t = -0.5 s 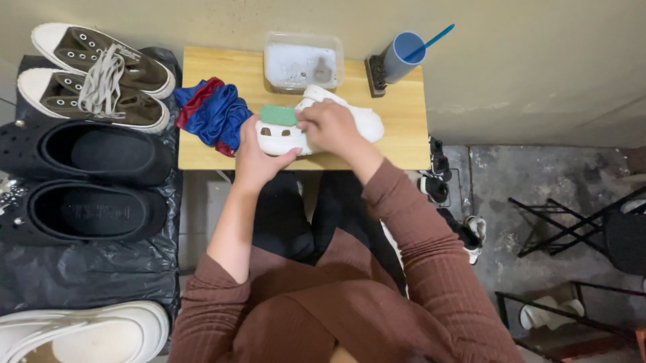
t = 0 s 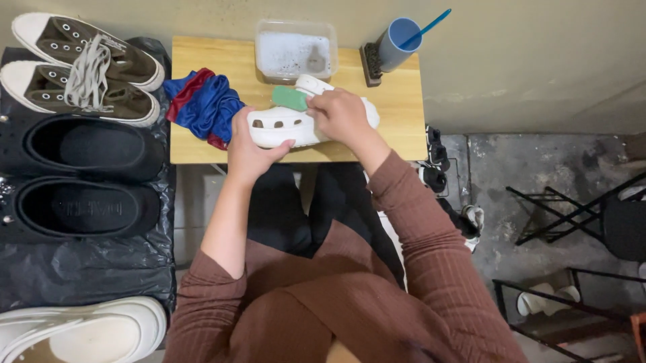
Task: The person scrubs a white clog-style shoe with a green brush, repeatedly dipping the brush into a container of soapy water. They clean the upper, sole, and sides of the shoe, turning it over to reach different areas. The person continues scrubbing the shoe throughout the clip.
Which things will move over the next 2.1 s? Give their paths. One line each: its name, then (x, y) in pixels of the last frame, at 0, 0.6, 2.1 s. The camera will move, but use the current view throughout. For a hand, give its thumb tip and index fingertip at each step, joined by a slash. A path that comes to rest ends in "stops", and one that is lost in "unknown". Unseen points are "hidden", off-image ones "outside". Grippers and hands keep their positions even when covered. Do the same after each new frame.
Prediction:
green scrub brush: (293, 99) (321, 105) (325, 132)
right hand: (310, 113)/(308, 110) (335, 119)/(335, 115) (340, 150)/(338, 148)

